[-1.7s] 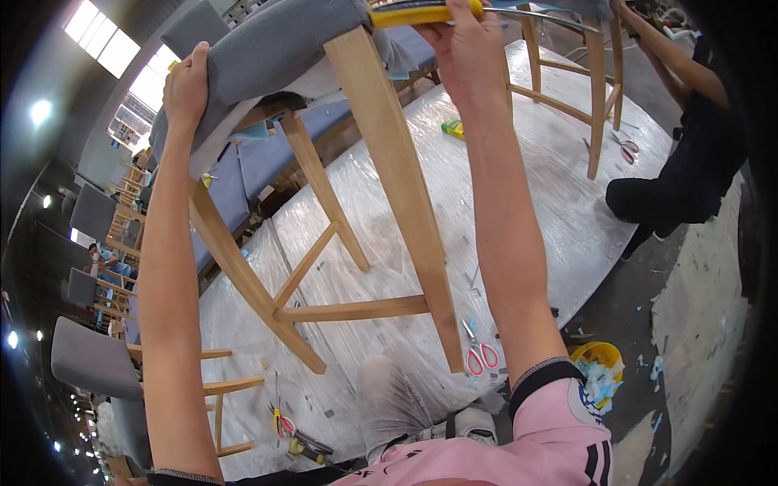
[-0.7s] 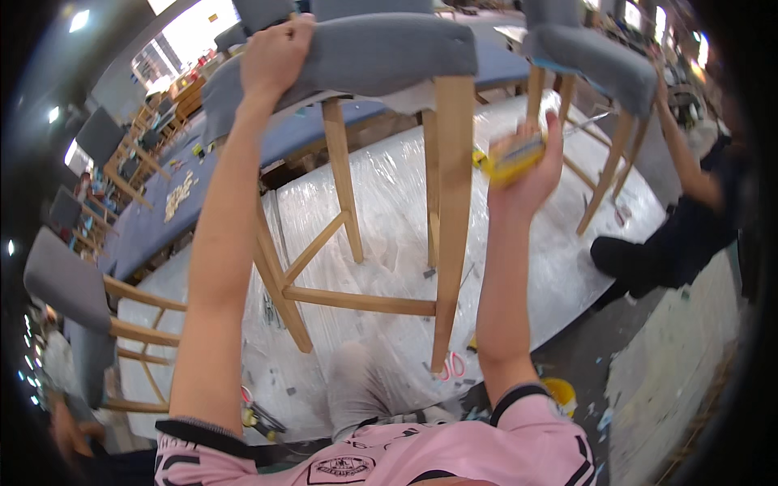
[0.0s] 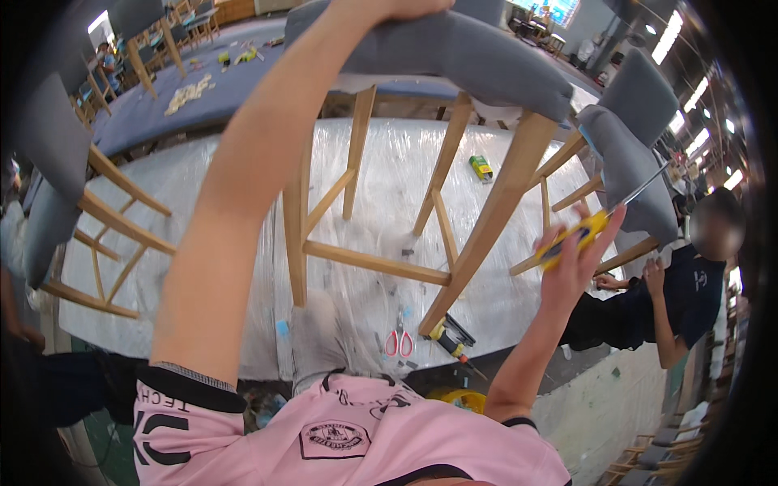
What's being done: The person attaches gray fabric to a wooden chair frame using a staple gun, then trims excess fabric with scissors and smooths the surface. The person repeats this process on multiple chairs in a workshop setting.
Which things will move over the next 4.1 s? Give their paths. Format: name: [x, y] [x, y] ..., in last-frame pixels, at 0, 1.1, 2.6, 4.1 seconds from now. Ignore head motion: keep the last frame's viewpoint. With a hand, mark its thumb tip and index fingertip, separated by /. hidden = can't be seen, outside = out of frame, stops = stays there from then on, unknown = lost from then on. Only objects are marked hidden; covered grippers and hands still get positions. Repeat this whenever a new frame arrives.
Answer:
yellow-handled screwdriver: [602, 219] [498, 228] [514, 223] [489, 207]
right hand: [572, 225]/[605, 199] [528, 259]/[524, 217] [542, 251]/[547, 214] [529, 240]/[524, 204]

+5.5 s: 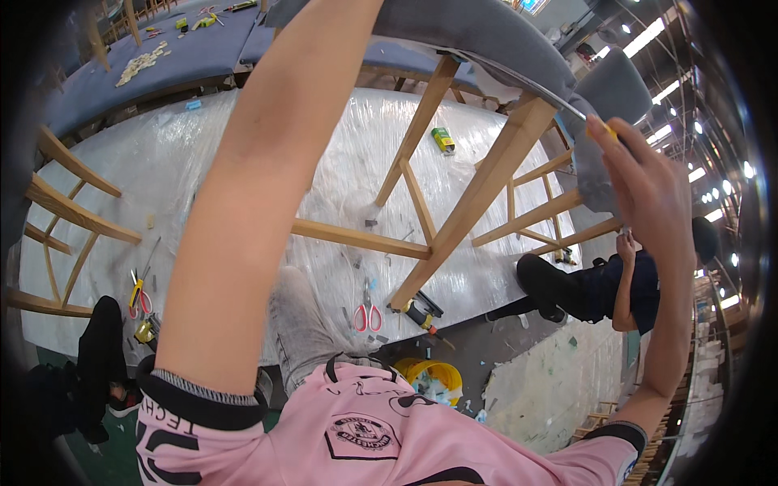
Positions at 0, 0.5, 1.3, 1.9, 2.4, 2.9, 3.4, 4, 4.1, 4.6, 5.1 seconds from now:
wooden chair with gray fabric seat: hidden [437, 51] [478, 57] [472, 57] [480, 70] [455, 46] [447, 24] [435, 32] [452, 38] [477, 78] [490, 65]
yellow-handled screwdriver: [583, 118] [570, 81] [344, 302] [330, 260] stops
yellow and black pneumatic staple gun: [422, 312] [422, 312] [422, 312] [422, 312] [422, 312] [422, 312] [419, 310] [442, 311] [461, 318] [560, 294] [570, 230]
right hand: [612, 160]/[591, 120] [612, 106]/[590, 79] [345, 315]/[348, 304] [468, 108]/[453, 104] [481, 96]/[471, 98] [419, 352]/[417, 356] [419, 320]/[410, 325] [429, 305]/[423, 307] [443, 312]/[438, 312] [505, 297]/[518, 297] [536, 202]/[552, 216]

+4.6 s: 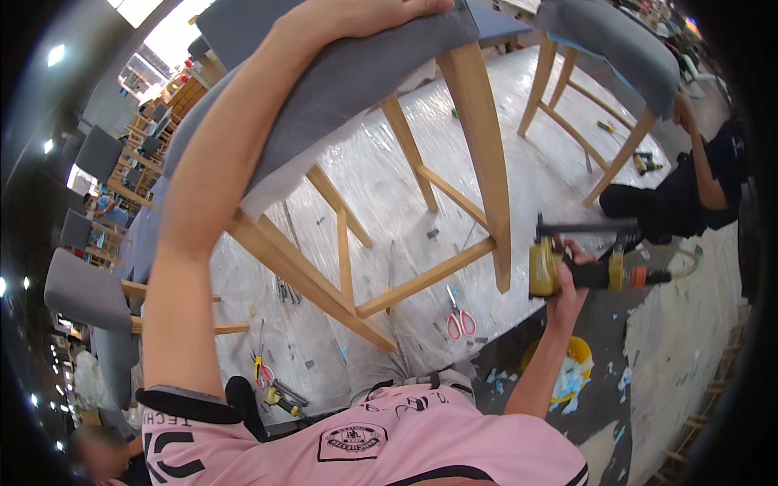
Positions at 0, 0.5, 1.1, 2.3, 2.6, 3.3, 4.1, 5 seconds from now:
wooden chair with gray fabric seat: [340, 91] [325, 79] [330, 81] [309, 103] [315, 104] [329, 109] [305, 123] [326, 128]
yellow and black pneumatic staple gun: [581, 261] [559, 166] [508, 163] [525, 141] [510, 157] [483, 162] [510, 162] [482, 178]
left hand: outside [454, 62]/outside [437, 73]/[476, 6] [432, 63]/[410, 2] [412, 86]/[429, 8] [380, 76]/outside [387, 93]/[379, 13] [345, 92]/outside
right hand: [557, 266]/[574, 259] [495, 160]/[521, 166] [471, 162]/[480, 137] [458, 150]/[480, 151] [454, 165]/[471, 171] [442, 178]/[450, 161] [430, 177]/[454, 175] [425, 198]/[433, 192]

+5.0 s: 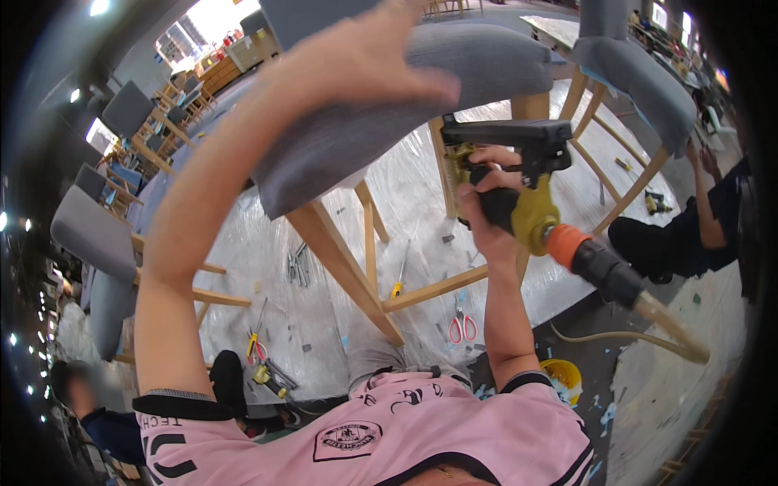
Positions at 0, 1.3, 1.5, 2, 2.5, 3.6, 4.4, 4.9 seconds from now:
wooden chair with gray fabric seat: [389, 109] [379, 111] [376, 99] [373, 101] [371, 116] [369, 100] [369, 99] [356, 95]
yellow and black pneumatic staple gun: [511, 180] [480, 194] [460, 198] [475, 164] [484, 173] [476, 192] [435, 197] [440, 156]
left hand: [411, 83]/[429, 5] [389, 110]/[433, 51] [382, 106]/[436, 49] [367, 41]/[362, 26] [384, 59]/[354, 49] [374, 126]/[373, 42] [356, 119]/[381, 40] [367, 92]/[326, 30]
right hand: [467, 181]/[477, 175] [434, 195]/[446, 186] [429, 195]/[434, 159] [426, 175]/[436, 180] [427, 183]/[440, 183] [418, 197]/[437, 200] [398, 203]/[401, 183] [395, 179]/[408, 179]

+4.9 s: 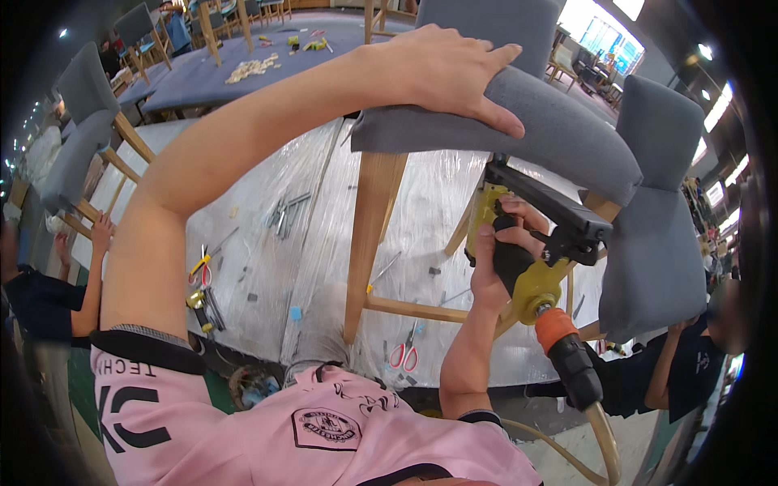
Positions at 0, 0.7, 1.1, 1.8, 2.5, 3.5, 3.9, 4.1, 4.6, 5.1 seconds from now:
wooden chair with gray fabric seat: [492, 128] [500, 144] [503, 133] [491, 121] [500, 126] [494, 78] [486, 69] [494, 70] [510, 101] [497, 106]
yellow and black pneumatic staple gun: [532, 237] [513, 245] [514, 245] [502, 222] [466, 239] [494, 374] [465, 354] [457, 356] [463, 361] [463, 361]
left hand: [510, 137]/[505, 50] [471, 146]/[531, 91] [453, 116]/[527, 97] [455, 130]/[494, 55] [426, 120]/[505, 76] [435, 9]/[439, 7] [431, 2]/[436, 6] [434, 6]/[437, 7] [442, 38]/[443, 29] [441, 45]/[446, 36]
right hand: [480, 227]/[495, 237] [457, 226]/[467, 239] [448, 232]/[461, 233] [459, 215]/[476, 224] [419, 217]/[434, 223] [486, 367]/[487, 370] [456, 355]/[443, 360] [442, 359]/[433, 373] [388, 313]/[390, 313] [414, 351]/[421, 346]

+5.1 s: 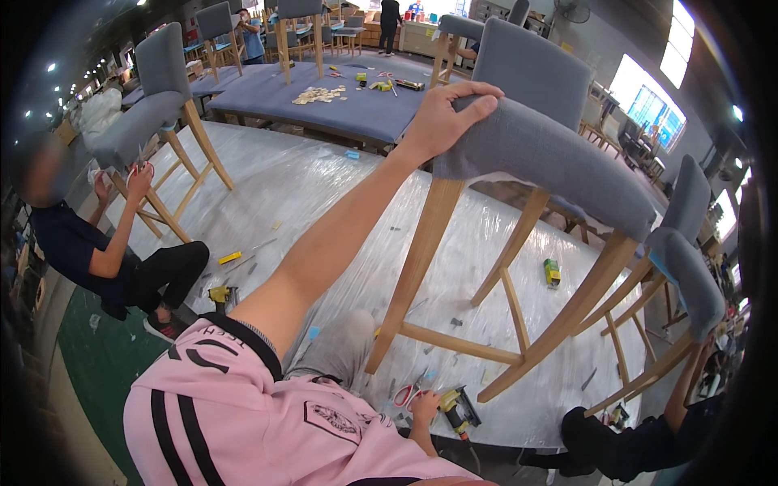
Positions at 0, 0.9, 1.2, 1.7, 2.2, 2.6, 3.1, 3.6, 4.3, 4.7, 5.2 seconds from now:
wooden chair with gray fabric seat: [535, 164] [548, 206] [487, 216] [524, 193] [533, 193] [540, 184] [533, 190] [534, 189] [543, 169] [531, 152] [518, 155]
red and white scissors: [411, 392] [411, 392] [411, 394] [409, 393] [446, 363] [446, 265] [454, 250] [457, 249] [410, 399] [407, 378] [407, 378]
left hand: [494, 104]/[498, 97] [472, 112]/[476, 103] [480, 91]/[483, 86] [487, 121]/[485, 82] [479, 161]/[490, 91] [464, 177]/[492, 97] [464, 190]/[492, 106] [464, 185]/[494, 103] [512, 177]/[543, 112] [506, 146]/[541, 110] [513, 155]/[544, 120]
right hand: [420, 394]/[427, 391] [434, 402]/[445, 399] [414, 402]/[420, 401] [399, 402]/[414, 395] [417, 377]/[439, 355] [420, 268]/[447, 252] [422, 255]/[452, 245] [431, 251]/[451, 247] [399, 391]/[410, 387] [420, 396]/[421, 395] [458, 400]/[450, 401]

